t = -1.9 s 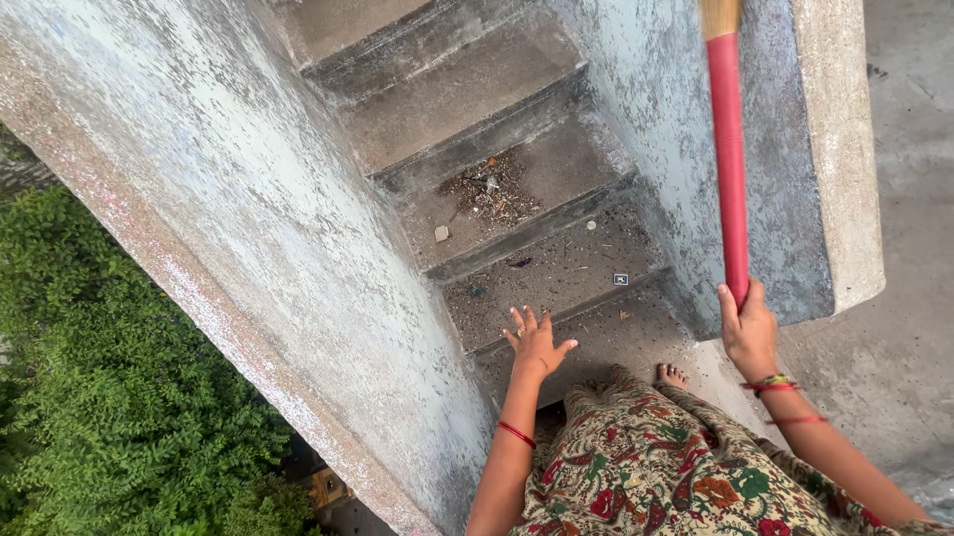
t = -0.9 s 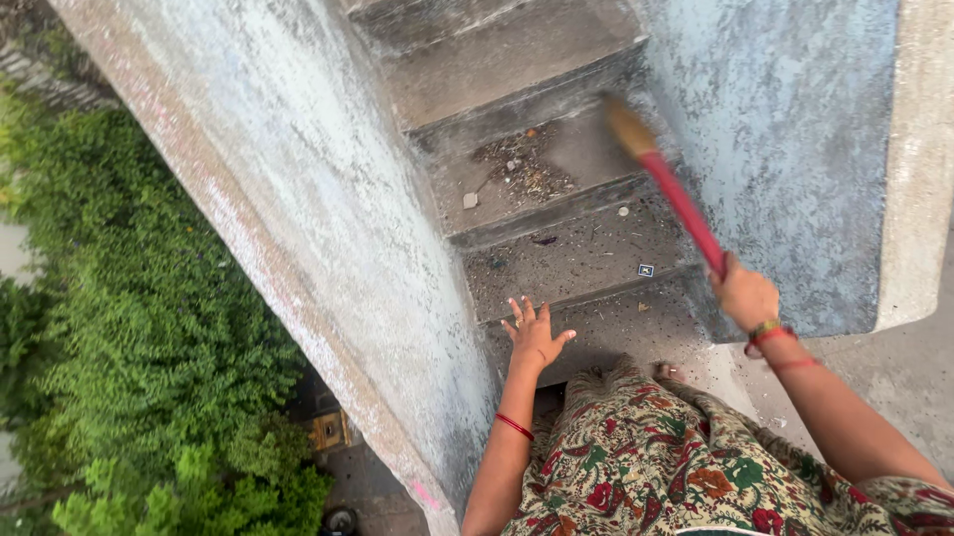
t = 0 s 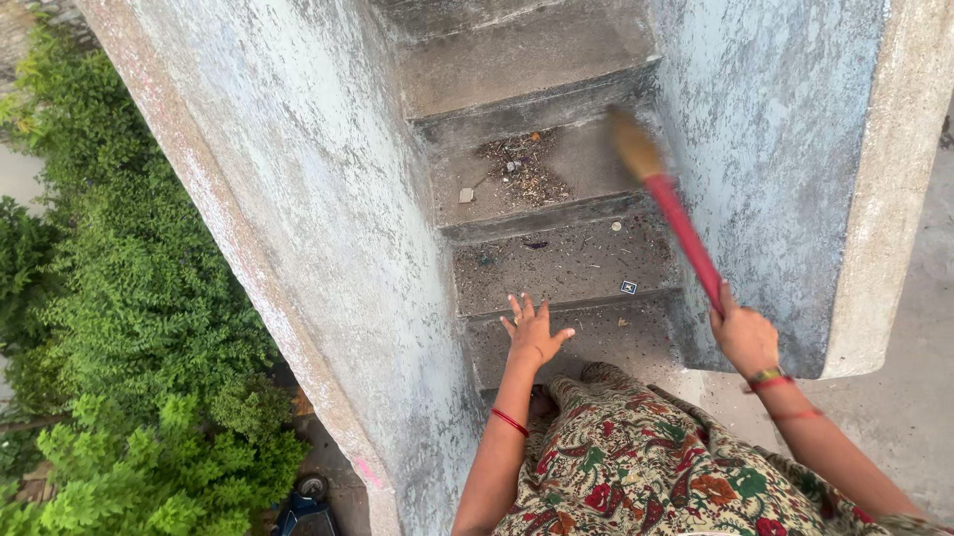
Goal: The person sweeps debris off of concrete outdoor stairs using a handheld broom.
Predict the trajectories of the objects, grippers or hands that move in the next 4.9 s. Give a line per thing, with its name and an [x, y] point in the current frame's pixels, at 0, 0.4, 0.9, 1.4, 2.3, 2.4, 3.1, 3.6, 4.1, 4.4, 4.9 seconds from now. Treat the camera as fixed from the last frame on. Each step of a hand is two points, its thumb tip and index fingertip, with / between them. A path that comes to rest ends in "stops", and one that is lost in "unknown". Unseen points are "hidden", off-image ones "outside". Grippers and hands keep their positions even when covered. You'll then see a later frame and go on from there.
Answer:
grass broom with red handle: [671, 208] [602, 200] [590, 189] [553, 174] [534, 206] [561, 210] [538, 227] [544, 266] [544, 261] [513, 277] [458, 261]
left hand: [574, 332]/[542, 300] [576, 336]/[544, 304] [565, 340]/[531, 314] [553, 350]/[517, 327] [534, 358]/[495, 341] [533, 358]/[496, 342] [539, 362]/[498, 347] [508, 358]/[484, 336] [445, 331]/[437, 308] [421, 324]/[405, 287] [339, 290]/[264, 282]
right hand: [709, 315]/[719, 284] [635, 272]/[646, 247] [644, 262]/[645, 233] [623, 225]/[617, 198] [622, 199]/[601, 180] [662, 196]/[635, 175] [628, 263]/[621, 230] [602, 308]/[602, 307] [586, 318]/[590, 324] [570, 354]/[578, 365] [502, 337]/[513, 340]

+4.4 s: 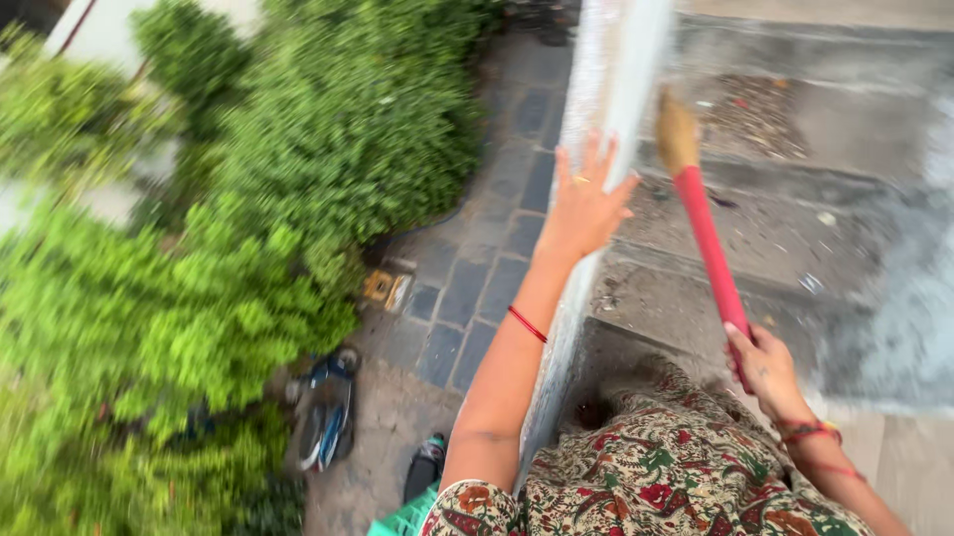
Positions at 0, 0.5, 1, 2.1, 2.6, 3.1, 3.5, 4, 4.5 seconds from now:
grass broom with red handle: [704, 231] [648, 198] [642, 180] [659, 247] [705, 294] [756, 314] [728, 295] [686, 271] [654, 258]
left hand: [629, 217]/[637, 174] [583, 145]/[532, 103] [565, 159]/[528, 128] [622, 242]/[658, 216] [712, 306]/[727, 294] [748, 322]/[781, 314] [749, 315]/[746, 296] [716, 286]/[715, 275] [707, 307]/[728, 302]
right hand: [730, 328]/[728, 344] [657, 286]/[663, 296] [655, 249]/[658, 249] [665, 286]/[661, 272] [551, 456]/[551, 450] [577, 485]/[565, 490] [615, 470]/[631, 459] [585, 465]/[586, 479] [717, 333]/[732, 295]

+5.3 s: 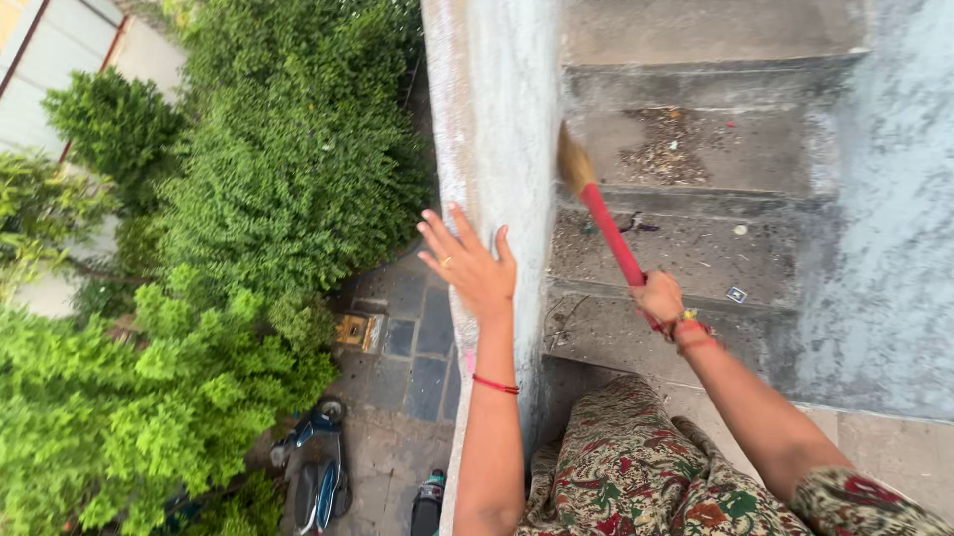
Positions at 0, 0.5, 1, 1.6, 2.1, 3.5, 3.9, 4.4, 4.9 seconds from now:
grass broom with red handle: [601, 213] [604, 201] [606, 192] [603, 203] [649, 227] [733, 328] [827, 251] [846, 210] [842, 211]
left hand: [502, 224]/[448, 205] [501, 225]/[456, 204] [497, 226]/[453, 206] [495, 228]/[454, 208] [493, 228]/[449, 207] [535, 234]/[503, 186] [521, 229]/[487, 185] [504, 237]/[471, 203] [490, 236]/[464, 209]
right hand: [628, 290]/[638, 286] [605, 257]/[616, 238] [624, 254]/[628, 246] [615, 271]/[623, 266] [650, 296]/[659, 289] [729, 428]/[736, 431] [797, 339]/[817, 340] [823, 309]/[842, 304] [836, 305]/[838, 303]

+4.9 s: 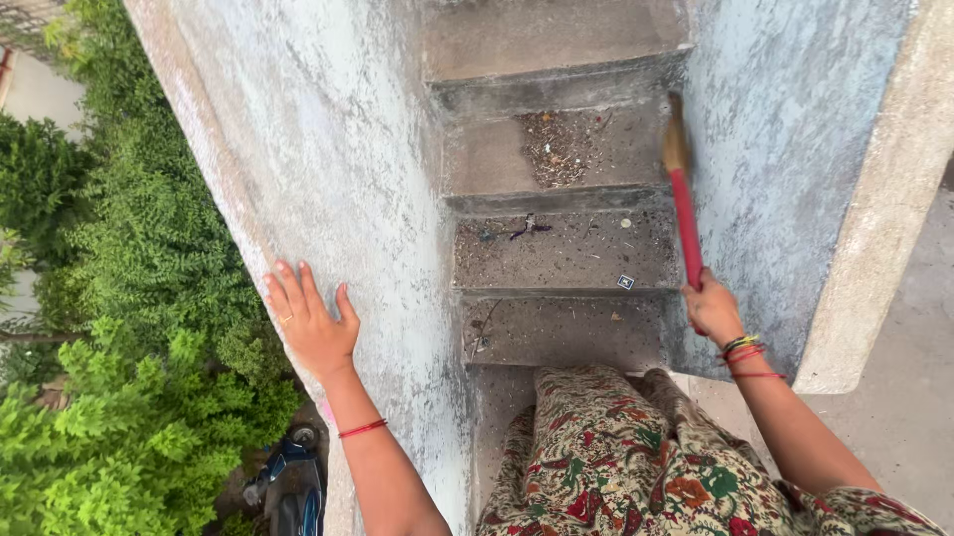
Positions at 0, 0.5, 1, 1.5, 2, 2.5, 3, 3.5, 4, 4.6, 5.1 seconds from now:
grass broom with red handle: [681, 197] [653, 208] [677, 218] [674, 248] [664, 248] [605, 295] [652, 193] [651, 192] [555, 195] [587, 151] [594, 121]
left hand: [337, 282]/[302, 263] [334, 283]/[297, 265] [342, 279]/[303, 259] [509, 315]/[476, 262] [514, 323]/[484, 267] [510, 330]/[483, 274] [516, 339]/[486, 286] [523, 334]/[488, 289] [533, 331]/[496, 288] stops
right hand: [686, 285]/[693, 281] [684, 309]/[701, 283] [679, 324]/[702, 295] [663, 338]/[688, 320] [653, 336]/[683, 315] [637, 410]/[657, 380] [652, 266]/[670, 250] [672, 287]/[685, 258] [601, 263]/[604, 231] [665, 200]/[656, 171] [665, 169]/[653, 142]

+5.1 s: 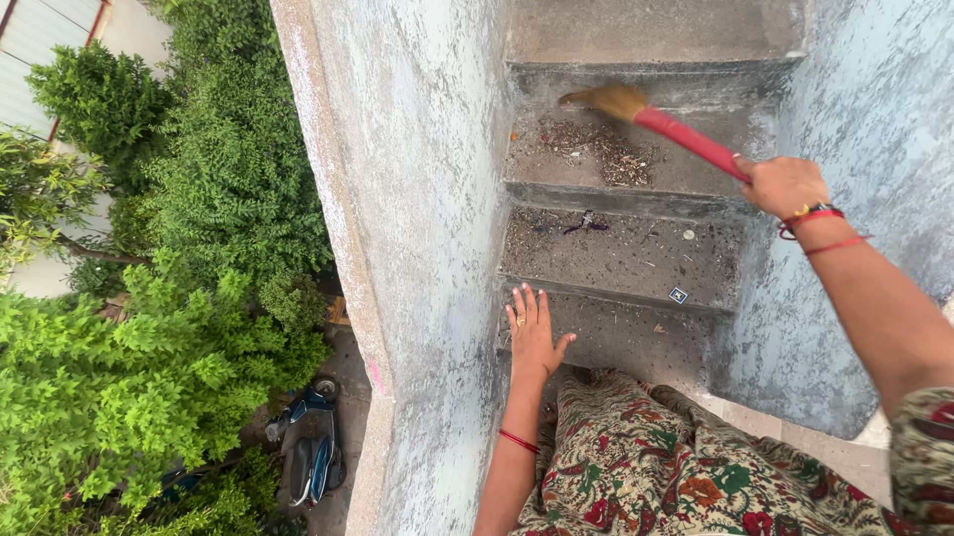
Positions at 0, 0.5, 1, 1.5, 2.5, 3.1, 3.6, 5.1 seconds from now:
grass broom with red handle: [674, 131] [639, 210] [666, 214] [690, 192] [554, 224] [542, 253] [546, 222] [527, 194]
left hand: [574, 337]/[537, 291] [576, 331]/[541, 285] [578, 331]/[544, 285] [579, 335]/[549, 287] [549, 351]/[510, 310] [548, 360]/[505, 322] [542, 362]/[499, 326] [469, 351]/[479, 324]
right hand: [743, 192]/[734, 161] [734, 274]/[718, 242] [743, 292]/[734, 260] [752, 267]/[758, 234] [583, 279]/[585, 286] [557, 328]/[558, 328] [561, 280]/[563, 280] [528, 262]/[546, 247]

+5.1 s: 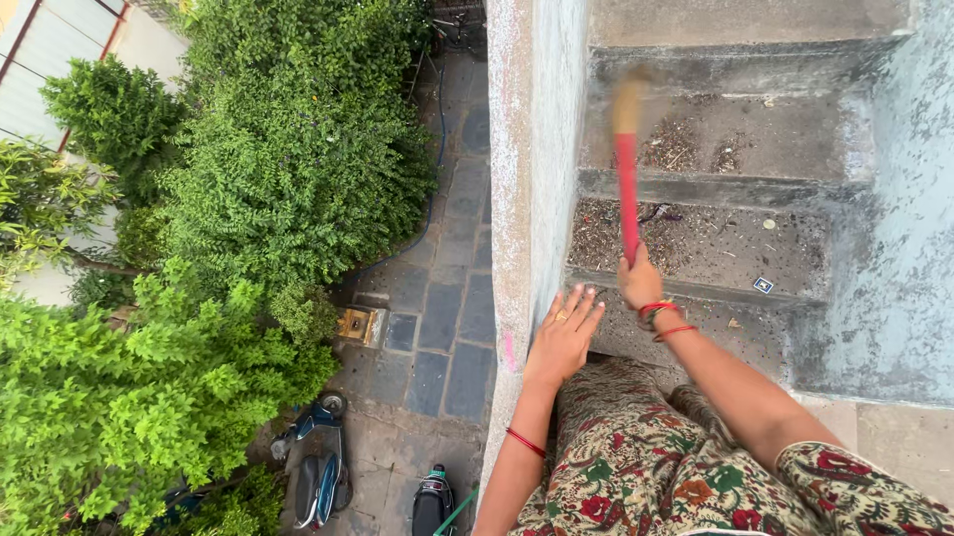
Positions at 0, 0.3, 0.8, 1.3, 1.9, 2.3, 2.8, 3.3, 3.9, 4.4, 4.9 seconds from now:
grass broom with red handle: [626, 179] [658, 181] [611, 187] [611, 208] [627, 230] [620, 231] [641, 205] [623, 188] [625, 184] [641, 183] [659, 205]
left hand: [587, 334]/[601, 304] [582, 339]/[599, 316] [583, 338]/[591, 318] [578, 331]/[581, 310] [596, 322]/[599, 309] [597, 325]/[598, 312] [601, 325]/[602, 315] [606, 322]/[607, 313] [615, 316]/[616, 307] [617, 315]/[617, 305] [614, 310]/[608, 294]
right hand: [624, 249]/[643, 235] [633, 247]/[650, 244] [629, 249]/[636, 239] [632, 288]/[634, 282] [653, 318]/[656, 314] [633, 317]/[638, 306] [645, 288]/[652, 279] [638, 246]/[640, 243] [628, 253]/[637, 241] [650, 240]/[653, 245] [674, 263]/[672, 261]

